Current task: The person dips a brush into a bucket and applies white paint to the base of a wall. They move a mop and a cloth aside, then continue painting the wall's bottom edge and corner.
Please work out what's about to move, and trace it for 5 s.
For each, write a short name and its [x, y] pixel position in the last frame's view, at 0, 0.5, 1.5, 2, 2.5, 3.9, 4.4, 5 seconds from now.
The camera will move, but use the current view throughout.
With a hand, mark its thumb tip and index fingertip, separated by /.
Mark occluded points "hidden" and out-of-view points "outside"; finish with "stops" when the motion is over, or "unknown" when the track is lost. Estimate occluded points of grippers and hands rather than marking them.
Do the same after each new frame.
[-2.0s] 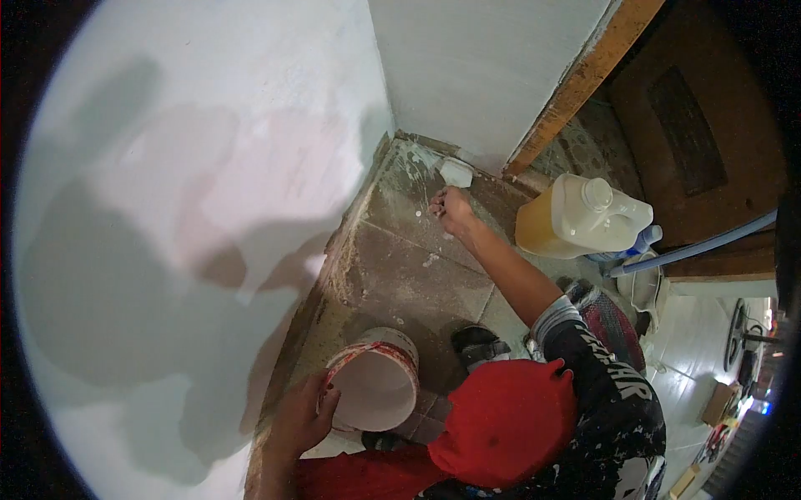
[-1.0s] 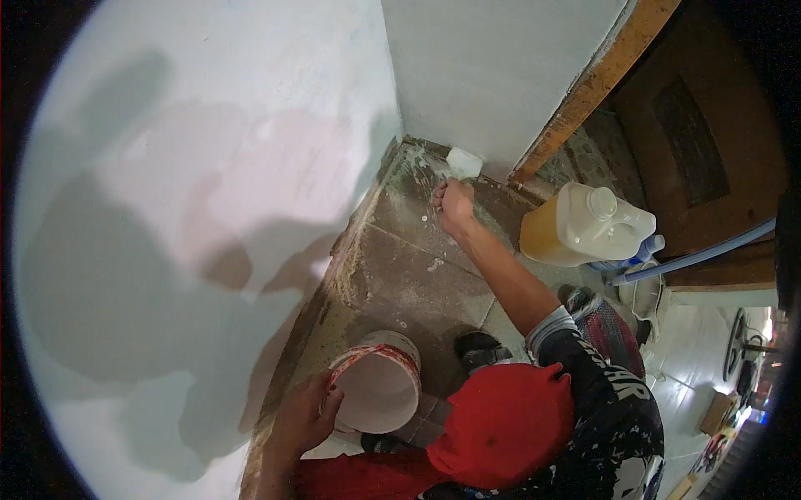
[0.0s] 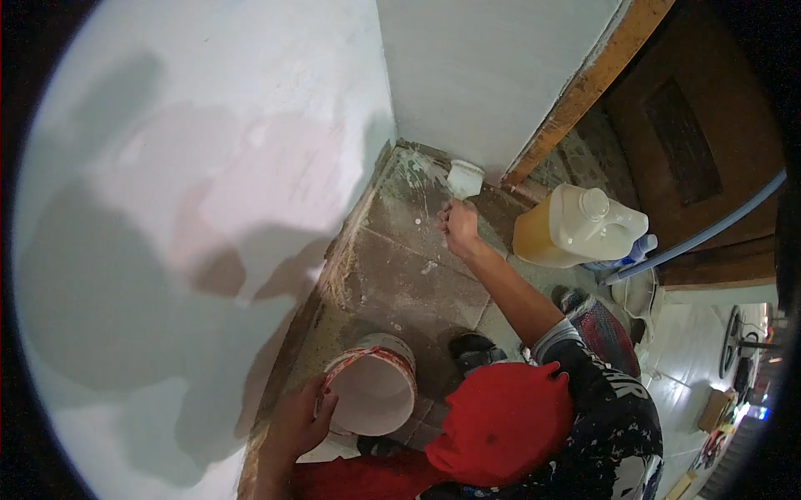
white paint brush: [463, 186] [445, 195] [439, 192] [441, 178] [430, 178] [418, 169] [413, 170] [405, 165]
right hand: [452, 195]/[450, 200] [435, 206]/[432, 211] [430, 201]/[425, 206] [429, 186]/[426, 186] [421, 186]/[414, 190] [405, 174]/[402, 176] [403, 174]/[399, 176] [393, 172]/[389, 175]

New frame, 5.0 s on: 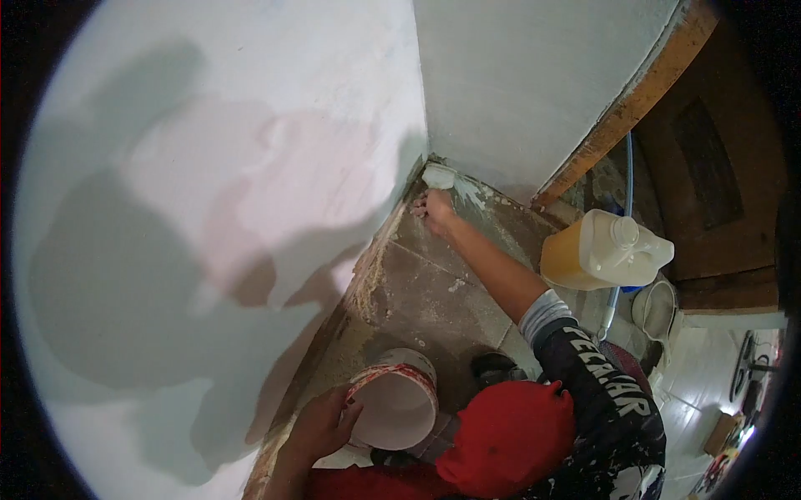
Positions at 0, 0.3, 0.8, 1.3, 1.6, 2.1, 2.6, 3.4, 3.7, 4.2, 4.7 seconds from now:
white paint brush: [437, 181] [434, 173] [436, 167] [435, 178] [432, 173] [432, 165] [438, 179] [474, 190] [492, 201] [515, 214] [522, 220]
right hand: [425, 188]/[421, 190] [420, 179]/[417, 184] [420, 177]/[417, 177] [426, 183]/[422, 184] [420, 184]/[419, 189] [423, 178]/[420, 182] [430, 189]/[430, 191] [473, 199]/[471, 201] [492, 210]/[490, 212] [512, 225]/[507, 229] [513, 225]/[509, 226]

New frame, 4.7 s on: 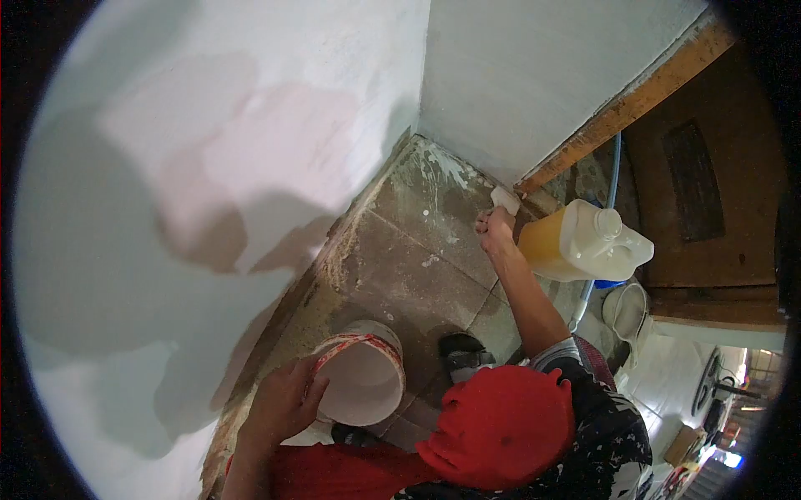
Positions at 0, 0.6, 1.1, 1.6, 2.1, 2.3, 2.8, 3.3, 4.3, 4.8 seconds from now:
white paint brush: [504, 203] [451, 161] [425, 144] [453, 179] [436, 212] [427, 215] [389, 343] [353, 380] [337, 374] [335, 375]
white paint bucket with red handle: [358, 374] [359, 372] [360, 371] [361, 374] [351, 381] [346, 385] [343, 385] [335, 391] [332, 394] [330, 395]
left hand: [325, 379]/[316, 358] [324, 372]/[315, 354] [325, 368]/[316, 353] [324, 375]/[315, 357] [321, 384]/[311, 364] [312, 389]/[301, 370] [293, 393]/[291, 384] [304, 387]/[295, 384] [297, 393]/[290, 383] [292, 389]/[285, 381]
right hand: [495, 207]/[490, 207] [441, 162]/[434, 164] [417, 149]/[417, 150] [458, 196]/[452, 201] [454, 228]/[454, 234] [450, 231]/[448, 237] [421, 330]/[413, 318] [384, 386]/[370, 378] [359, 372]/[348, 369] [369, 381]/[340, 372]

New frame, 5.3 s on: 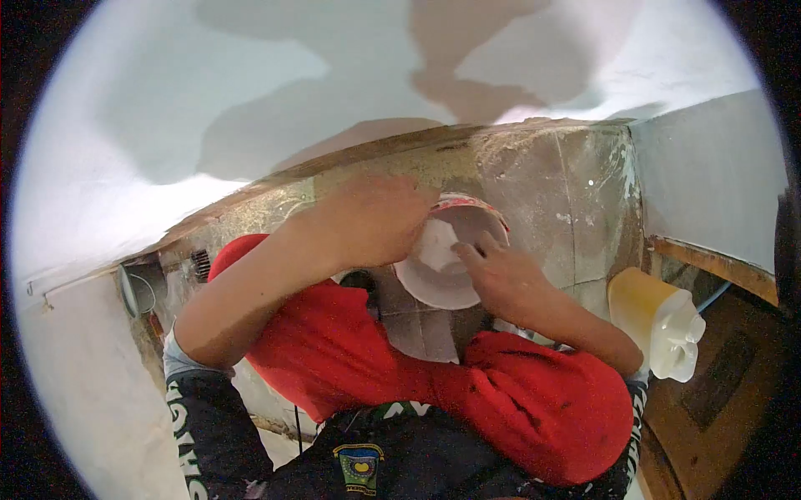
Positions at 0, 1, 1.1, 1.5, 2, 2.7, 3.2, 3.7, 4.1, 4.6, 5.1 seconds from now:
white paint brush: [442, 247] [634, 160] [634, 153] [636, 146] [640, 153] [651, 138] [640, 140] [640, 140] [637, 149] [679, 145] [618, 298]
white paint bucket with red handle: [451, 251] [485, 250] [486, 249] [492, 248] [491, 245] [492, 246] [496, 254] [495, 253] [494, 254] [493, 253] [454, 257]
left hand: [416, 216]/[412, 201] [440, 215]/[431, 206] [440, 212]/[433, 204] [451, 208]/[447, 201] [451, 202]/[450, 196] [452, 200]/[451, 195] [456, 208]/[451, 204] [459, 210]/[453, 204] [456, 215]/[448, 208] [448, 213]/[443, 207] [399, 255]/[397, 238]
right hand: [484, 280]/[467, 245] [638, 175]/[642, 176] [639, 168]/[642, 170] [641, 155]/[643, 157] [645, 164]/[646, 166] [656, 159]/[654, 157] [644, 151]/[646, 153] [644, 156]/[646, 155] [640, 158]/[641, 161] [681, 176]/[673, 171] [654, 331]/[650, 283]

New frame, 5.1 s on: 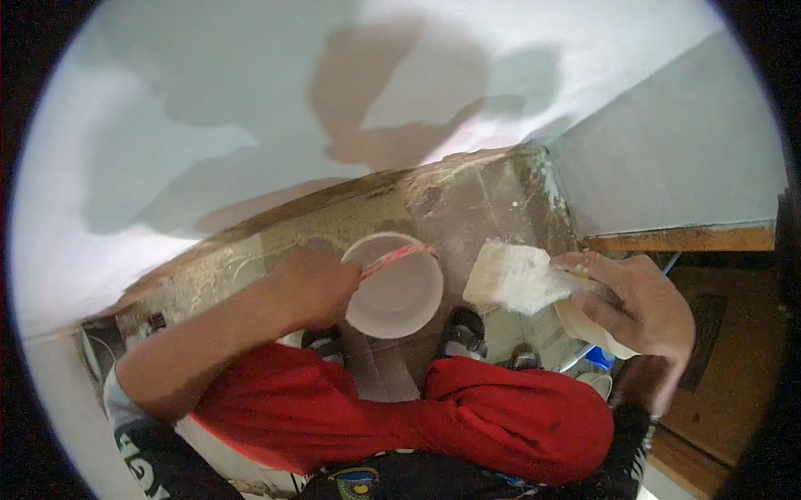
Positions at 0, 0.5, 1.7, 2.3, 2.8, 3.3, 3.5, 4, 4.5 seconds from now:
white paint brush: [536, 281] [397, 302] [374, 281] [370, 279] [372, 282] [386, 288] [409, 291] [517, 172] [535, 174]
white paint bucket with red handle: [389, 285] [367, 295] [372, 282] [374, 279] [375, 279] [377, 280] [382, 280] [394, 280] [399, 277]
left hand: [341, 289]/[337, 275] [337, 293]/[338, 280] [327, 278]/[329, 267] [329, 278]/[327, 266] [342, 270]/[324, 264] [322, 274]/[323, 265] [320, 273]/[321, 266] [338, 255]/[330, 248] [345, 254]/[337, 244]
right hand: [581, 300]/[563, 261] [430, 317]/[423, 294] [390, 291]/[377, 277] [387, 296]/[378, 281] [388, 297]/[381, 287] [406, 288]/[414, 282] [444, 287]/[449, 292] [541, 194]/[528, 193] [547, 184]/[542, 193]

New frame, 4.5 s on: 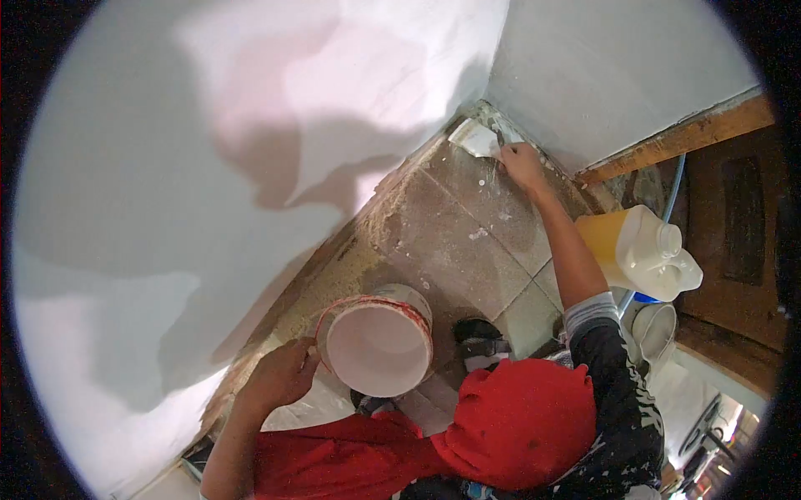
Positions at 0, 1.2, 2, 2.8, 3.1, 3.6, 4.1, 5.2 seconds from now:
white paint brush: [482, 141] [480, 134] [483, 136] [493, 113] [475, 142] [468, 133] [488, 126] [460, 154]
right hand: [500, 146]/[501, 156] [497, 140]/[501, 146] [500, 139]/[502, 149] [515, 121]/[512, 133] [490, 148]/[493, 155] [483, 139]/[486, 148] [503, 129]/[506, 137] [472, 162]/[476, 163]

